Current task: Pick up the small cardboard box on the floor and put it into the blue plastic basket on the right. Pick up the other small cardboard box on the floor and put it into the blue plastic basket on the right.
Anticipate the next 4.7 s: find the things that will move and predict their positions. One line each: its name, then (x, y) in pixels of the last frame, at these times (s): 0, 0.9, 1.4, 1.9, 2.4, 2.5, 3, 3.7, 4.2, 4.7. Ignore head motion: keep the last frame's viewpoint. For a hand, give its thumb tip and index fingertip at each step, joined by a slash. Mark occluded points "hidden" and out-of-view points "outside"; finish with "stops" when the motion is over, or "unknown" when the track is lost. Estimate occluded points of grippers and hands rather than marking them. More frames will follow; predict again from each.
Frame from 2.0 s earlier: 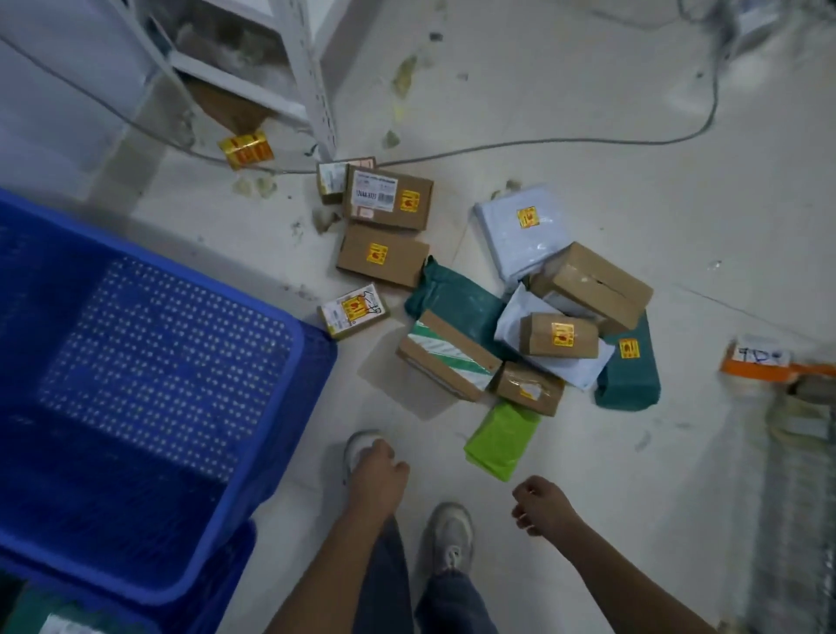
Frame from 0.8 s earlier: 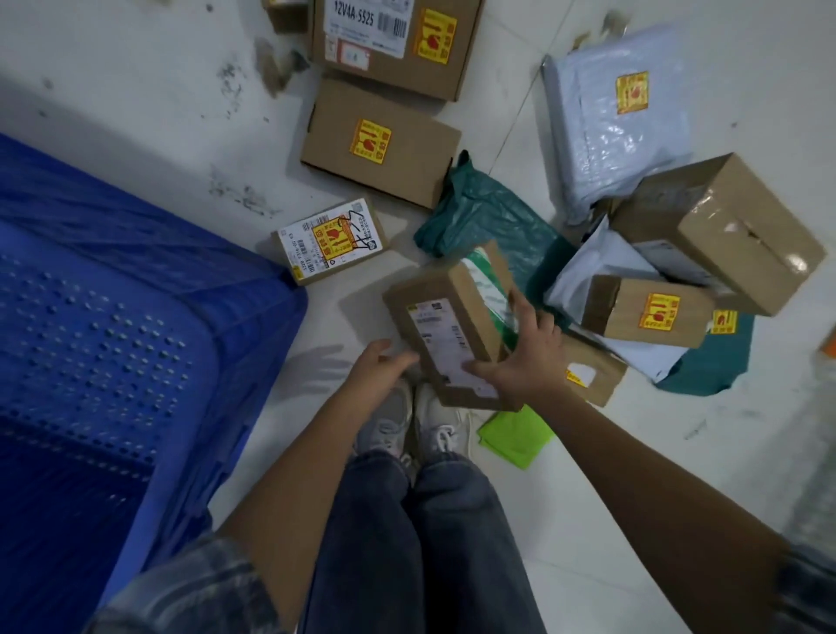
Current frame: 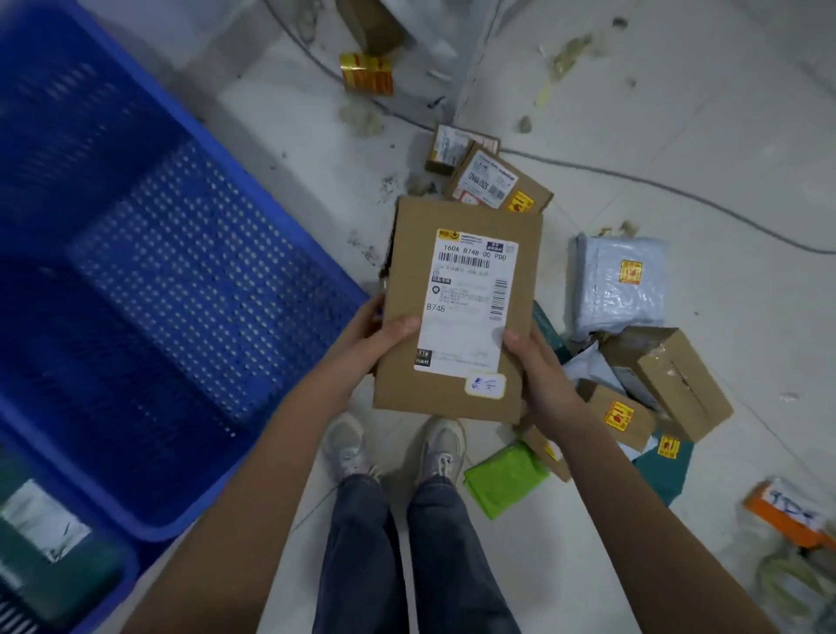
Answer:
cardboard box with green-striped tape: (460, 309) (171, 382) (198, 392) (198, 390) stops
left hand: (424, 324)/(403, 293) (153, 400)/(155, 393) (200, 425)/(169, 415) (220, 423)/(186, 405) (209, 412)/(213, 421) (213, 400)/(217, 412) (235, 413)/(228, 435) (571, 543)/(568, 548) (687, 426)/(654, 411) (666, 380)/(647, 358)
right hand: (494, 335)/(492, 307) (209, 372)/(225, 352) (234, 381)/(245, 368) (243, 391)/(254, 370) (265, 372)/(256, 379) (271, 360)/(260, 368) (441, 469)/(423, 475) (680, 601)/(685, 614) (721, 491)/(708, 489) (700, 423)/(707, 427)

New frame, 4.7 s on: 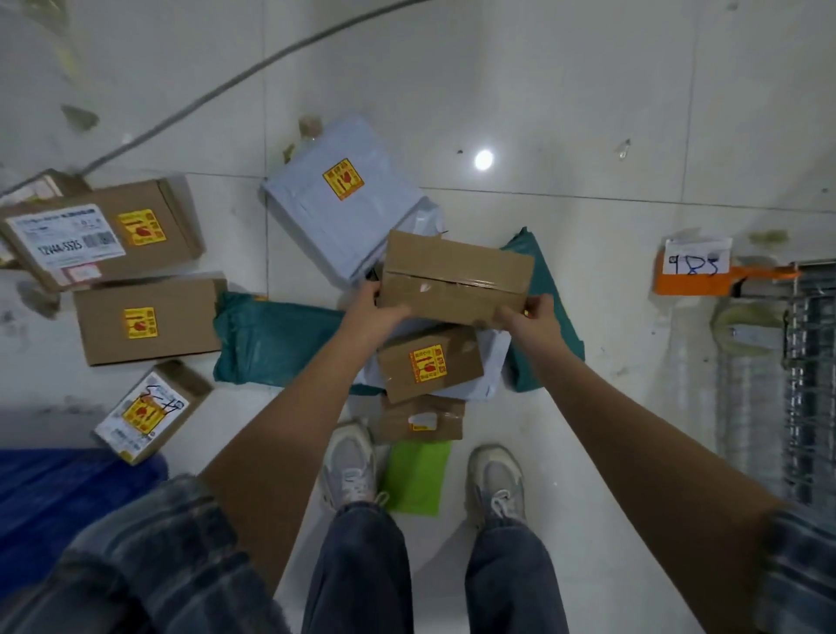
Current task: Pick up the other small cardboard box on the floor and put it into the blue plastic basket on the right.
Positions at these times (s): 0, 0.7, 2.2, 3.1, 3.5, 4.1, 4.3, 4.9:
large cardboard box with clear tape: (456, 280) (405, 324) outside outside outside outside stops
left hand: (417, 307)/(396, 285) (356, 401)/(320, 264) outside outside outside outside outside outside
right hand: (497, 312)/(517, 301) (424, 350)/(476, 267) outside outside outside outside outside (228, 609)/outside

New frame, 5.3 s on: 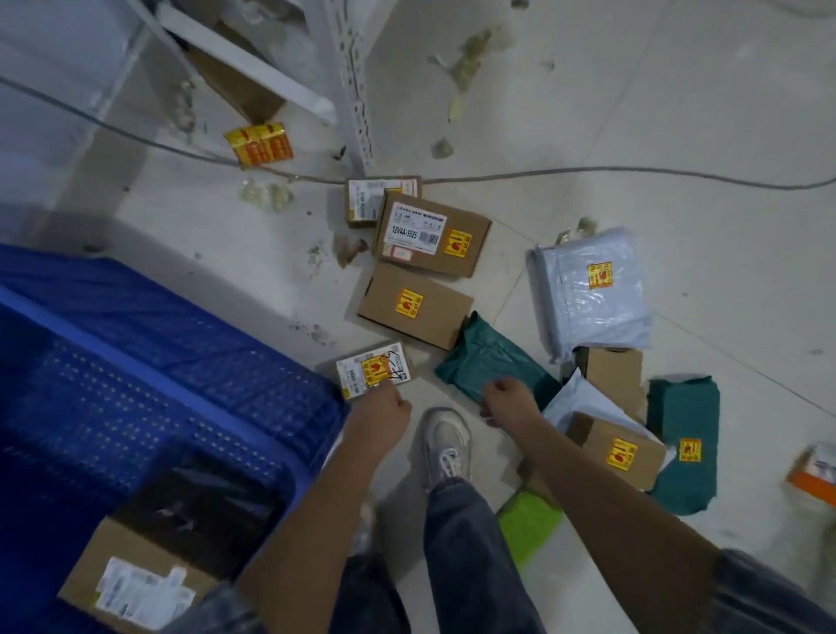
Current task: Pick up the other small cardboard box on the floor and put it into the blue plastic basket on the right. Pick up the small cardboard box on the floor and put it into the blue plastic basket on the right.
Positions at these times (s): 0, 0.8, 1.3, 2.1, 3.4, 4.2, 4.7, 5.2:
flat cardboard adapter box with yellow sticker: (415, 306) (415, 307) (403, 319) (377, 357) (176, 478) (290, 439) (275, 447) (234, 482)
left hand: (400, 397)/(394, 400) (379, 309)/(361, 302) (329, 301)/(329, 308) (320, 346)/(308, 336) (129, 520)/(108, 509) (257, 468)/(234, 459) (250, 479)/(230, 467) (135, 525)/(149, 534)
right hand: (485, 388)/(483, 397) (441, 326)/(456, 327) (479, 316)/(459, 335) (436, 396)/(444, 340) (173, 444)/(192, 396) (296, 422)/(307, 388) (298, 441)/(307, 419) (251, 426)/(228, 439)

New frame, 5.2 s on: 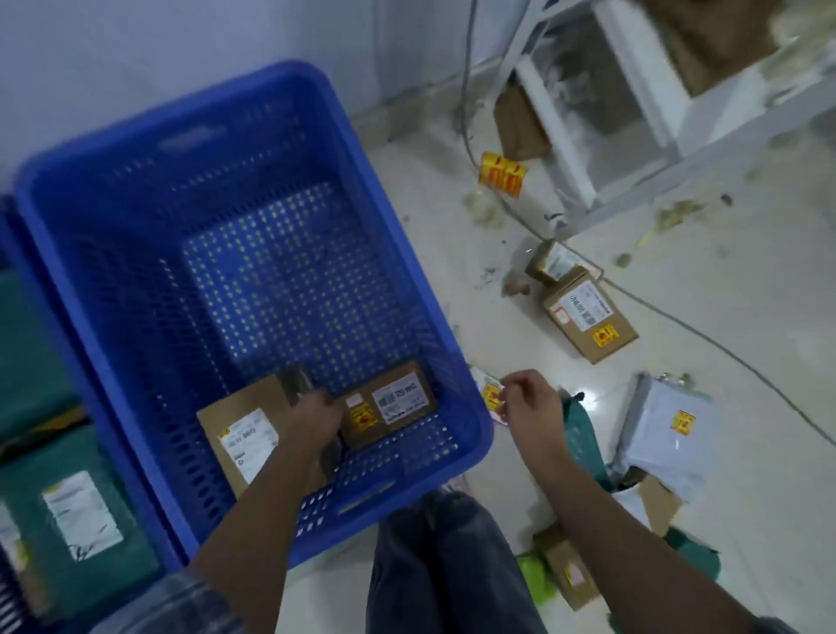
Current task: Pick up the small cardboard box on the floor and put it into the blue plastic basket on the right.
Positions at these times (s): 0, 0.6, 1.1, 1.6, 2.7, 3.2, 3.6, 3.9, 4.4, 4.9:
flat cardboard adapter box with white label: (589, 315) (589, 315) (589, 315) (588, 319) (567, 389) (477, 451) (374, 415) (358, 369) (369, 372) (383, 379)
left hand: (338, 399)/(341, 412) (493, 381)/(489, 377) (570, 339)/(551, 316) (569, 314)/(557, 298) (531, 357)/(509, 354) (411, 451)/(392, 430) (309, 447)/(291, 425) (302, 394)/(273, 359) (325, 383)/(315, 360) (355, 384)/(340, 354)
right hand: (510, 387)/(499, 386) (604, 499)/(612, 508) (644, 393)/(633, 396) (608, 342)/(615, 341) (627, 422)/(604, 417) (548, 468)/(536, 445) (423, 400)/(432, 380) (389, 364)/(412, 296) (391, 371)/(394, 318) (401, 368)/(393, 342)

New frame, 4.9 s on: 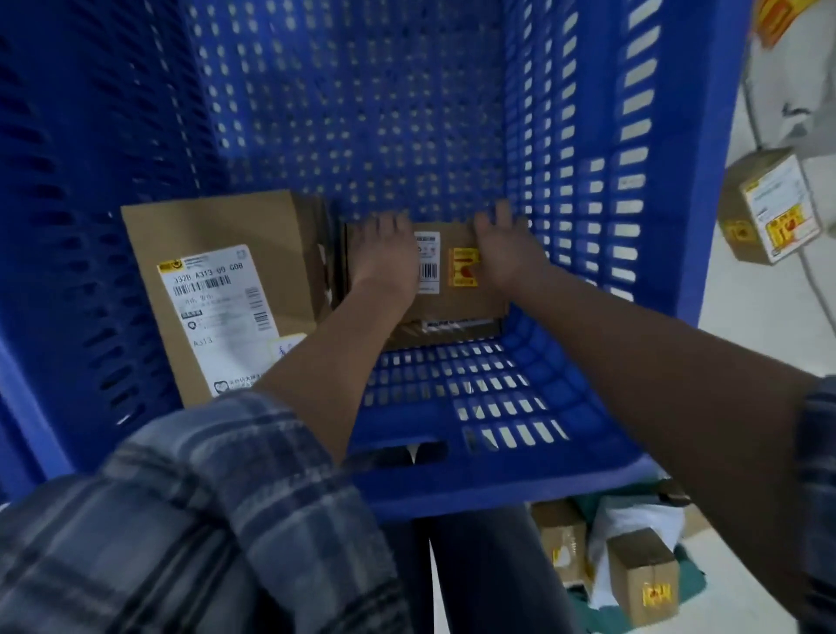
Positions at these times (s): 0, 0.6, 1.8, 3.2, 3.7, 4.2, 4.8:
flat cardboard adapter box with white label: (438, 271) (442, 309) (477, 323) stops
small box with handwritten 4-3 label: (585, 344) (585, 344) (585, 344) (795, 416) (784, 349) (449, 316) (398, 305)
left hand: (405, 263)/(395, 208) (398, 322)/(394, 272) (654, 447)/(606, 404) outside/(752, 372) (817, 356)/(751, 316) (425, 329)/(405, 281) (397, 350)/(357, 312)
right hand: (479, 265)/(481, 220) (496, 316)/(496, 256) (672, 479)/(683, 494) (778, 467)/(764, 445) outside/(828, 376) (502, 341)/(492, 299) (414, 345)/(415, 324)

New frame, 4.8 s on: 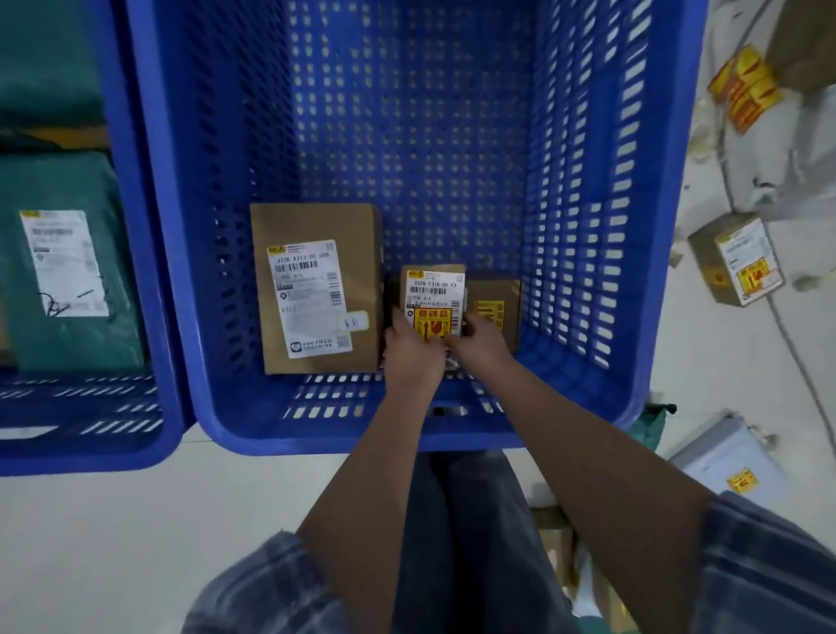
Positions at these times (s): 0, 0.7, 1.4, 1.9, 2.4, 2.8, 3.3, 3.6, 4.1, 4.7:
small box with handwritten 4-3 label: (432, 303) (421, 305) (411, 292) (411, 292) (411, 292) (411, 292) (411, 292) (411, 292) (411, 292) hidden
small box with fragile and red-edged stickers: (737, 259) (737, 259) (737, 259) (737, 259) (737, 259) (732, 261) (762, 307) outside (534, 341) (416, 321)
left hand: (432, 335)/(400, 305) (447, 363)/(429, 321) (581, 252)/(564, 225) (674, 346)/(649, 323) (746, 287)/(736, 255) (738, 260)/(714, 234) (816, 300)/(786, 248) outside (526, 366)/(492, 325) (381, 329)/(381, 311)
right hand: (444, 334)/(444, 319) (451, 331)/(436, 328) (699, 375)/(699, 376) (734, 448)/(746, 457) (759, 346)/(745, 341) (765, 293)/(755, 295) (801, 364)/(761, 366) outside (581, 382)/(562, 356) (445, 340)/(449, 313)

